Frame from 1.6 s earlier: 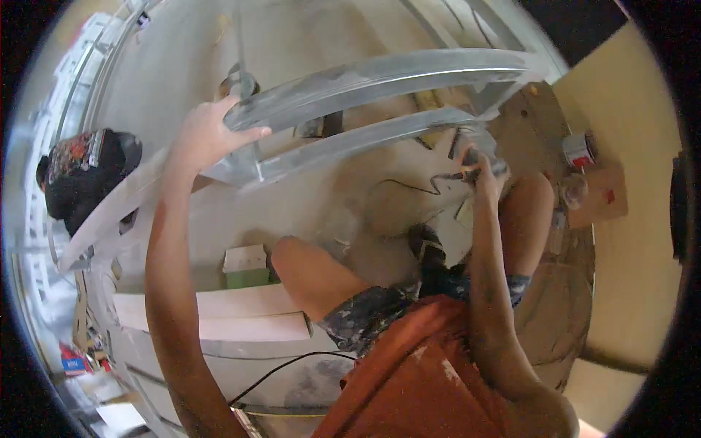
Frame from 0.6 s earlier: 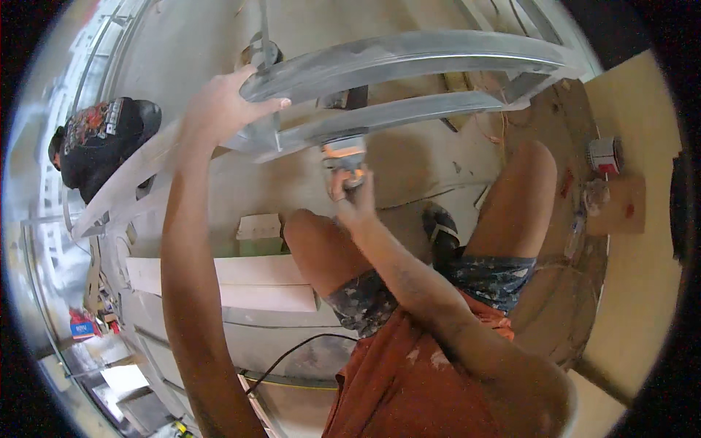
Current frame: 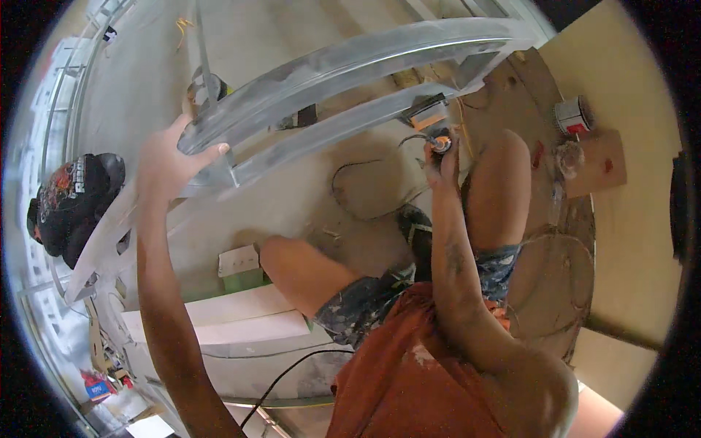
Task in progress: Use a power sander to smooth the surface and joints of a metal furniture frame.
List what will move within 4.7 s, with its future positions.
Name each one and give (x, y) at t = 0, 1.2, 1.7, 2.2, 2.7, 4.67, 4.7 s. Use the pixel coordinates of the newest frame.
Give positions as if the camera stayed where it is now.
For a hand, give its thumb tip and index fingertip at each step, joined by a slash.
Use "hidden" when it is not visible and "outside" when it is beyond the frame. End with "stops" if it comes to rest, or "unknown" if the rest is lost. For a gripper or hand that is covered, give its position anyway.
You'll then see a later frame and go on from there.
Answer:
gray and orange corded power sander: (433, 124) (504, 95) (507, 88) (374, 99) (194, 200) (131, 159) (127, 159)
left hand: (219, 144)/(188, 118) (221, 147)/(201, 111) (226, 145)/(199, 114) (168, 113)/(181, 114) (129, 175)/(130, 171) (97, 180)/(103, 168) (95, 182)/(101, 170)
right hand: (453, 129)/(440, 129) (508, 102)/(524, 110) (510, 97)/(527, 101) (361, 134)/(428, 111) (194, 250)/(200, 218) (106, 167)/(103, 115) (101, 175)/(96, 125)

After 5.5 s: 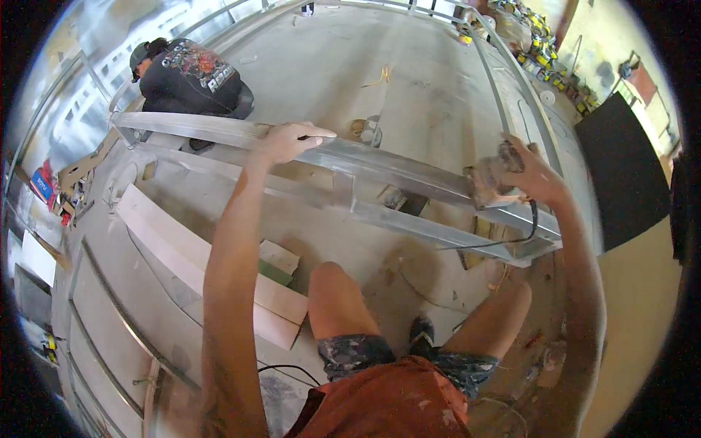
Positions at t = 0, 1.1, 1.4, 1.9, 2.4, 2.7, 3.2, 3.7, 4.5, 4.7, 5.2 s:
gray and orange corded power sander: (495, 178) (334, 121) (416, 147) (503, 183) (439, 153) (392, 131) (500, 187) (582, 231) (572, 228) (581, 227) (574, 186)
left hand: (322, 136)/(328, 133) (287, 115)/(286, 95) (306, 125)/(297, 135) (345, 130)/(337, 145) (339, 127)/(332, 143) (336, 119)/(333, 129) (361, 134)/(337, 142) (357, 138)/(342, 140) (338, 135)/(327, 133) (344, 138)/(332, 135) (510, 224)/(509, 197)
right hand: (503, 174)/(509, 134) (319, 103)/(327, 102) (411, 133)/(413, 110) (505, 170)/(514, 140) (439, 141)/(436, 114) (390, 130)/(389, 86) (510, 189)/(514, 147) (575, 229)/(587, 201) (573, 234)/(580, 200) (583, 228)/(590, 201) (577, 181)/(580, 156)

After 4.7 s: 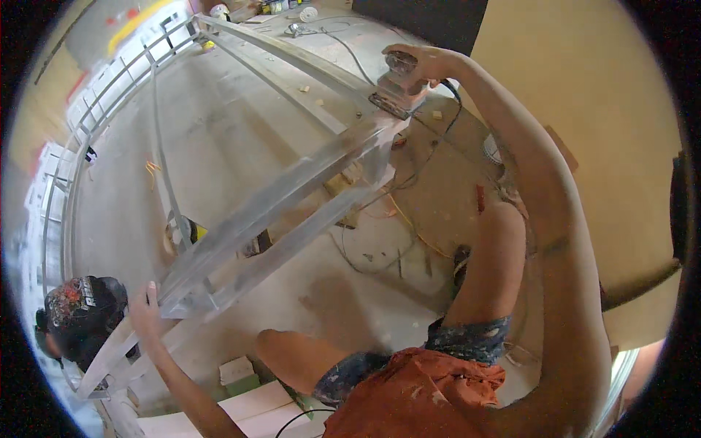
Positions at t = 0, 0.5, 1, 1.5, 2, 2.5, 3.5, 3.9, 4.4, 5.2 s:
gray and orange corded power sander: (399, 85) (354, 60) (417, 88) (400, 110) (401, 102) (375, 84) (412, 84) (343, 56) (358, 72) (406, 94)
left hand: (146, 282)/(144, 284) (315, 180)/(286, 162) (353, 161)/(327, 136) (361, 160)/(323, 141) (384, 139)/(352, 126) (398, 135)/(362, 119) (401, 125)/(362, 110) (380, 134)/(344, 128) (379, 135)/(351, 123) (384, 131)/(357, 120)
right hand: (400, 84)/(382, 53) (349, 55)/(331, 32) (429, 86)/(419, 74) (414, 104)/(400, 91) (415, 96)/(403, 83) (387, 73)/(378, 68) (420, 67)/(407, 58) (336, 44)/(320, 27) (355, 61)/(330, 43) (405, 87)/(395, 65)

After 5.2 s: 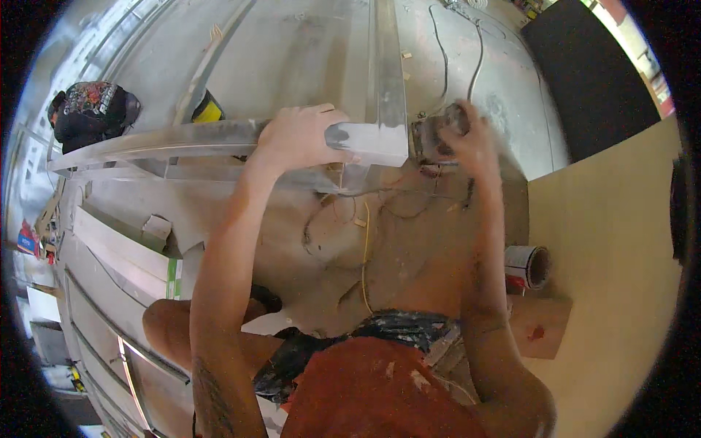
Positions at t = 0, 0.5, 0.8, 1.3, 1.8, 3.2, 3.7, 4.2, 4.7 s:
gray and orange corded power sander: (438, 138) (413, 155) (398, 165) (376, 180) hidden (390, 133) (387, 167) (440, 180) (398, 45)
left hand: (352, 157)/(342, 125) (346, 159)/(321, 128) (356, 157)/(331, 125) (353, 155)/(331, 120) (350, 160)/(327, 123) (316, 167)/(310, 128) (326, 168)/(322, 123) (349, 158)/(335, 121) (308, 169)/(326, 135)
right hand: (441, 131)/(456, 100) (375, 144)/(383, 129) (381, 128)/(392, 121) (380, 177)/(385, 154) (384, 106)/(386, 105) (404, 124)/(410, 116) (405, 159)/(412, 154) (455, 185)/(471, 165) (410, 39)/(409, 11)

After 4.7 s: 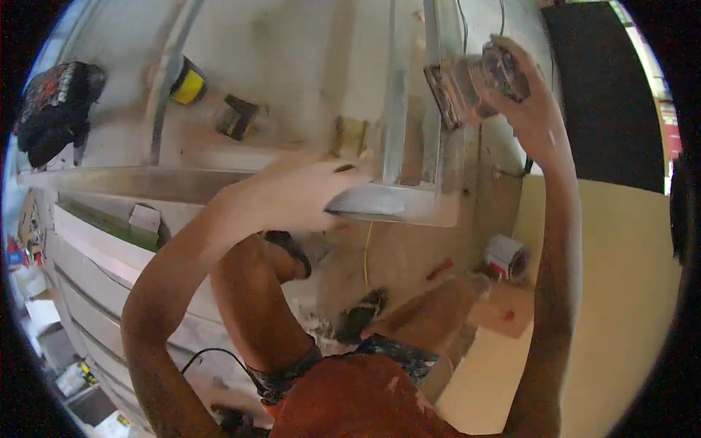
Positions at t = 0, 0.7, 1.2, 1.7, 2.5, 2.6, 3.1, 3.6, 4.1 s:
gray and orange corded power sander: (473, 84) (453, 39) (453, 28) outside outside outside (466, 28) (493, 22) (471, 30)
left hand: (347, 229)/(361, 175) (304, 236)/(302, 192) (309, 206)/(291, 187) (350, 216)/(350, 196) (222, 222)/(228, 197) (150, 214)/(152, 176) (100, 201)/(101, 171) (108, 217)/(107, 186) (119, 223)/(114, 199)
right hand: (493, 88)/(500, 42) (464, 58)/(466, 10) (462, 49)/(462, 4) (450, 9)/outside (454, 10)/outside (450, 9)/outside (472, 30)/(484, 3) (468, 21)/(489, 8) (469, 29)/(504, 22)

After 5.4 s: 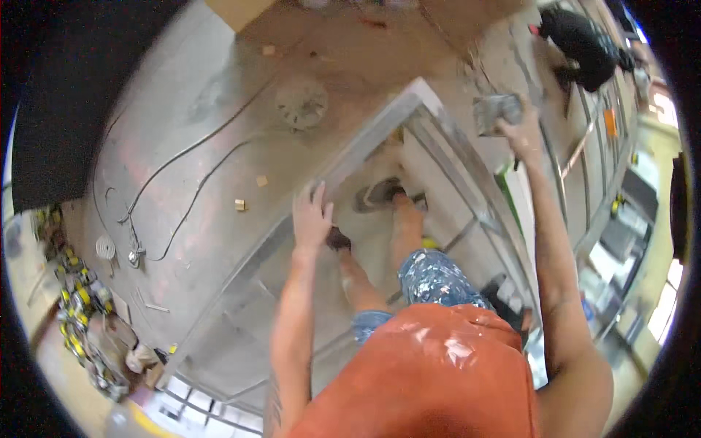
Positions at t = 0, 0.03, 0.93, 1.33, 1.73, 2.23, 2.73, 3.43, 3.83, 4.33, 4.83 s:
gray and orange corded power sander: (496, 114) (516, 117) (427, 156) (431, 154) (428, 142) (427, 133) (428, 134) (430, 134) (431, 137) (428, 133) (427, 132)
left hand: (326, 203)/(318, 183) (328, 195)/(321, 176) (411, 152)/(433, 160) (423, 147)/(435, 157) (421, 139)/(431, 149) (416, 125)/(426, 135) unknown
right hand: (499, 119)/(512, 90) (509, 128)/(525, 102) (422, 177)/(420, 168) (416, 174)/(438, 157) (413, 160)/(435, 153) (409, 145)/(431, 142) (410, 145)/(432, 144) (412, 145)/(433, 145) (413, 148)/(433, 147) (410, 143)/(431, 143) (408, 143)/(429, 141)

